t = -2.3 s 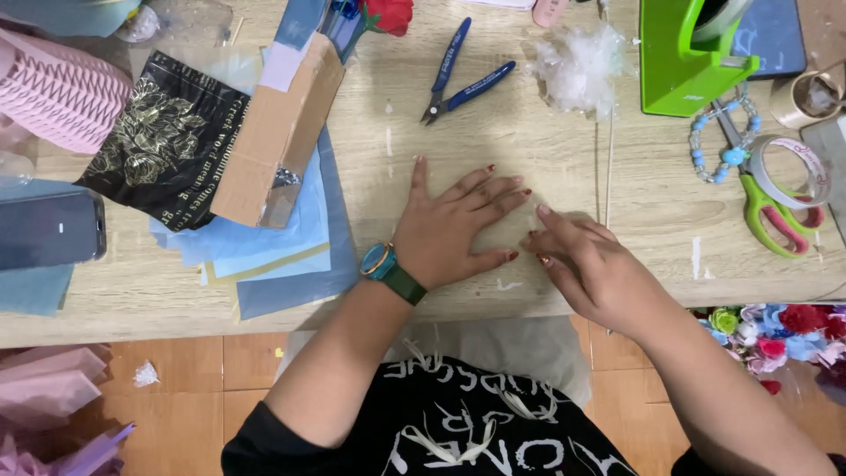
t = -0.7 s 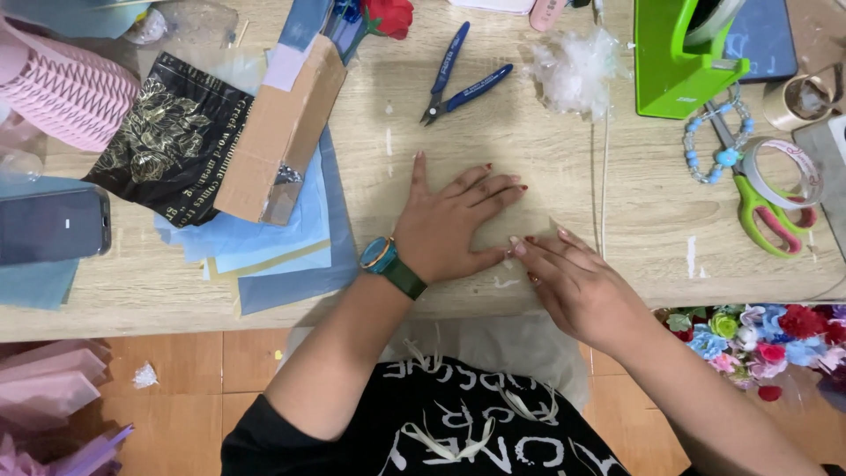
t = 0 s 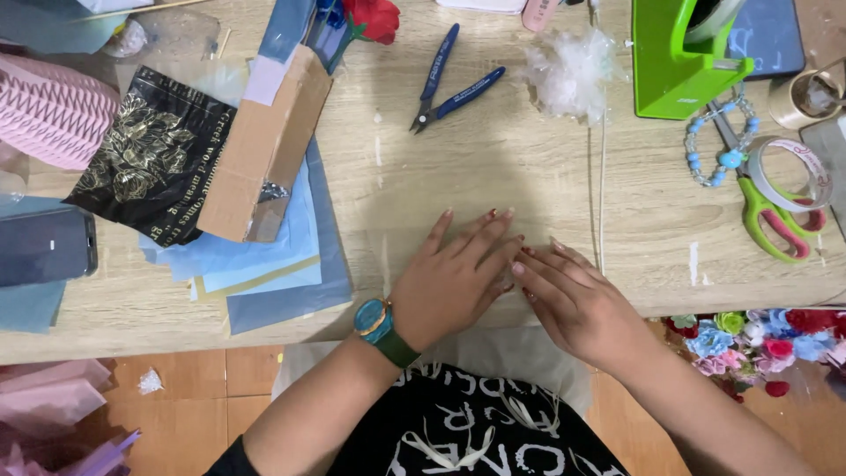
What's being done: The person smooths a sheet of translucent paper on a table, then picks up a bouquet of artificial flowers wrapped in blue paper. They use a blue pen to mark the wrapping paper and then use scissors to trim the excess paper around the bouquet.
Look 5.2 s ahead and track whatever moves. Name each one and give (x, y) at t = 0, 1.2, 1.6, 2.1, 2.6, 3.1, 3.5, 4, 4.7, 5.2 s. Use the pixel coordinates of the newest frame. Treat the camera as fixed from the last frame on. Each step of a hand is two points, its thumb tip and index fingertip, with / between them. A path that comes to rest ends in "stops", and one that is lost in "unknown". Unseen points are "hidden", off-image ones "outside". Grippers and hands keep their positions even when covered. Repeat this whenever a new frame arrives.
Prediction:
piece of clear tape: hidden hidden (528, 252) (531, 244) (534, 233) (521, 225) (513, 217) (498, 214) (496, 221) (496, 222)
left hand: (505, 283)/(518, 241) (508, 321)/(504, 225) (510, 325)/(508, 237) (509, 339)/(520, 243) stops
right hand: (528, 291)/(509, 264) (527, 301)/(506, 276) (524, 297)/(525, 258) (541, 285)/(542, 243) (541, 234)/(539, 233) (531, 226)/(530, 209) (528, 222)/(523, 218) (509, 221)/(507, 217) (509, 227)/(510, 216) (507, 233)/(510, 213)

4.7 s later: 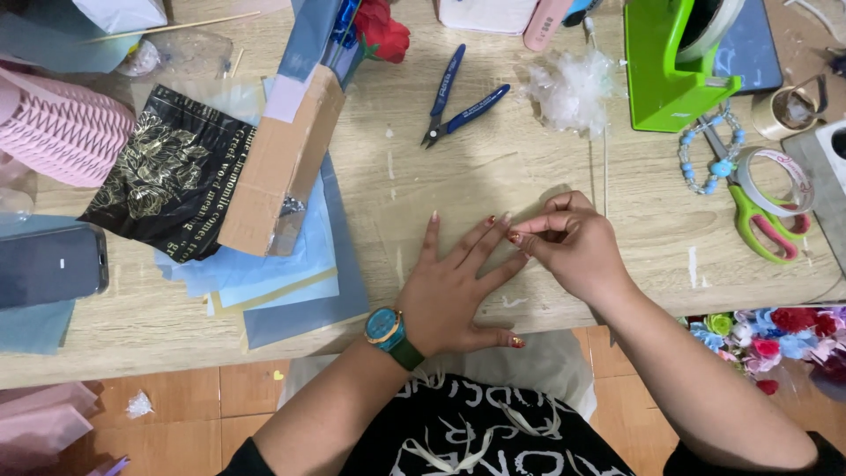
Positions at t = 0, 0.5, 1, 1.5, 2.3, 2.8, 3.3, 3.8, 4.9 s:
left hand: (525, 346)/(532, 254) (525, 347)/(531, 256) (525, 346)/(532, 255) (521, 350)/(529, 257) (530, 344)/(523, 243) (541, 346)/(525, 242) (540, 349)/(521, 248) (536, 357)/(522, 253) (541, 354)/(509, 253)
right hand: (519, 237)/(519, 226) (516, 242)/(519, 223) (526, 244)/(534, 184) (517, 232)/(541, 146) (512, 228)/(535, 144) (519, 224)/(539, 145) (516, 226)/(538, 151) (508, 235)/(525, 154) (507, 233)/(533, 152)

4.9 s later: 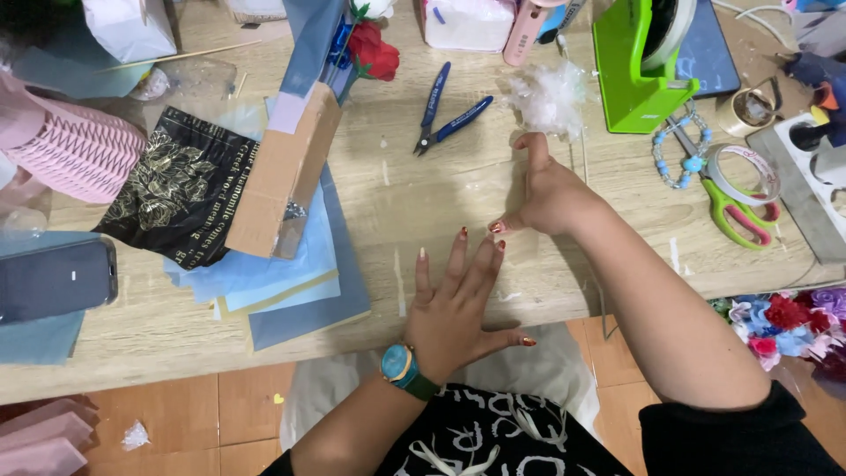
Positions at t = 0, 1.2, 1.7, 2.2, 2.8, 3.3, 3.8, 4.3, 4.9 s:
left hand: (537, 342)/(501, 247) (504, 271)/(483, 219) (501, 275)/(480, 225) (502, 276)/(483, 214) (514, 287)/(500, 229) (514, 314)/(498, 238) (515, 329)/(482, 250) (516, 343)/(483, 261) (514, 341)/(508, 251)
right hand: (499, 231)/(519, 155) (493, 204)/(479, 196) (489, 216)/(486, 211) (490, 212)/(487, 201) (500, 220)/(501, 199) (500, 222)/(503, 203) (497, 222)/(501, 204) (498, 225)/(500, 206) (650, 127)/(648, 107)

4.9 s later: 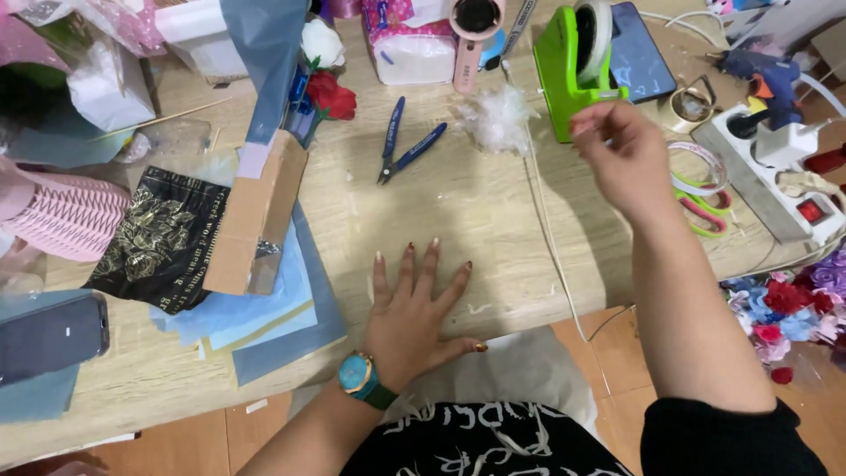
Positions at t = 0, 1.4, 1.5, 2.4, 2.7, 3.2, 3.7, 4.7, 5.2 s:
piece of clear tape: hidden (609, 98) (606, 103) (523, 215) (449, 227) (435, 242) (426, 248) (407, 261) (437, 242)
left hand: (485, 349)/(469, 263) (604, 87)/(601, 80) (602, 86)/(599, 79) (445, 237)/(447, 195) (447, 285)/(438, 245) (432, 292)/(418, 245) (426, 294)/(406, 251) (434, 310)/(411, 264) (426, 306)/(428, 275)
right hand: (581, 135)/(576, 117) (619, 111)/(618, 118) (615, 116)/(614, 123) (546, 253)/(524, 206) (476, 262)/(453, 231) (461, 290)/(439, 262) (460, 305)/(424, 283) (450, 296)/(423, 280) (454, 295)/(428, 240)

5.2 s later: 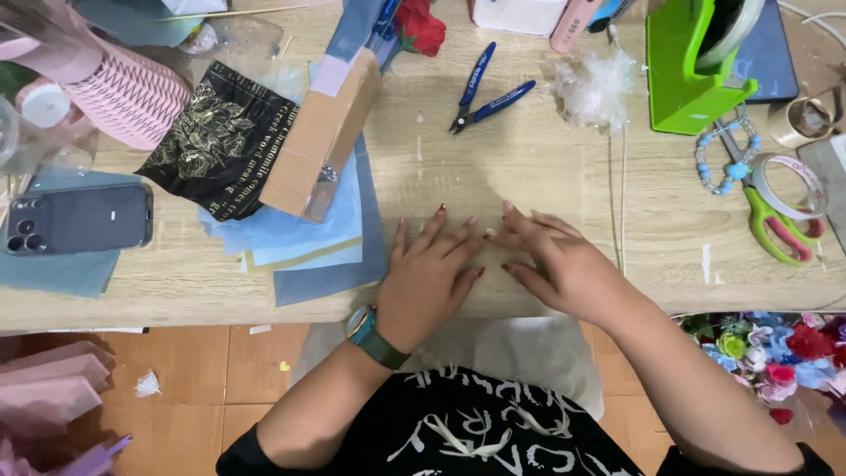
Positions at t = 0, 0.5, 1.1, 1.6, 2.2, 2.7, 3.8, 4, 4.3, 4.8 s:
piece of clear tape: (506, 206) (507, 207) (510, 202) (506, 198) (523, 225) (515, 233) (517, 214) (503, 230) (494, 235) (482, 246)
left hand: (477, 271)/(485, 239) (472, 278)/(482, 258) (463, 329)/(477, 265) (459, 334)/(476, 265) (461, 340)/(476, 266) stops
right hand: (510, 265)/(499, 202) (506, 266)/(498, 216) (507, 266)/(505, 202) (509, 267)/(505, 202) (530, 222)/(528, 214) (518, 236)/(522, 217) (526, 207)/(523, 210) (517, 231)/(513, 229) (507, 240)/(501, 232) (494, 247)/(489, 247)

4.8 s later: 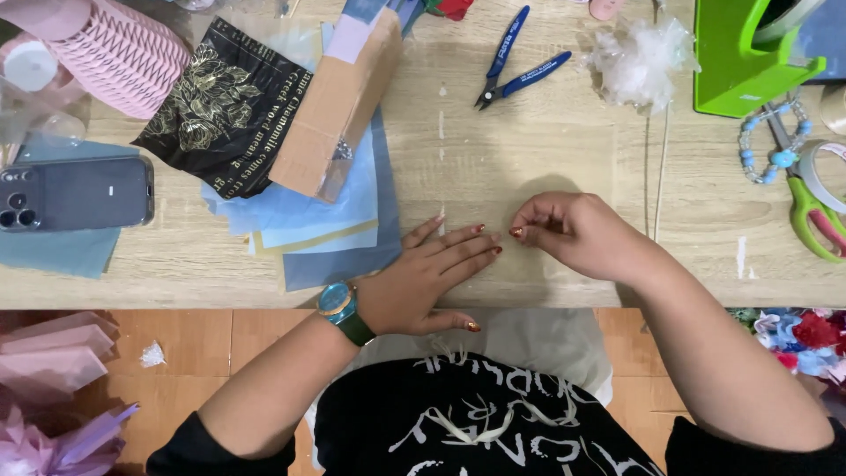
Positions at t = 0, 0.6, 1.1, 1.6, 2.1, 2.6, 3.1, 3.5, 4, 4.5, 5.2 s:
left hand: (480, 332)/(498, 255) (479, 331)/(500, 255) (479, 333)/(498, 254) (477, 335)/(497, 253) (476, 335)/(496, 252) (478, 337)/(496, 252) (478, 335)/(496, 252) (478, 336)/(497, 251) (494, 347)/(502, 261) (530, 329)/(510, 249) (525, 324)/(508, 264)
right hand: (519, 233)/(513, 233) (517, 235)/(515, 235) (517, 236)/(514, 238) (512, 237)/(513, 237) (510, 239)/(512, 238) (514, 239)/(515, 238) (514, 237)/(516, 233) (518, 232)/(518, 207) (517, 235)/(517, 210) (522, 234)/(518, 214) (490, 244)/(512, 208)

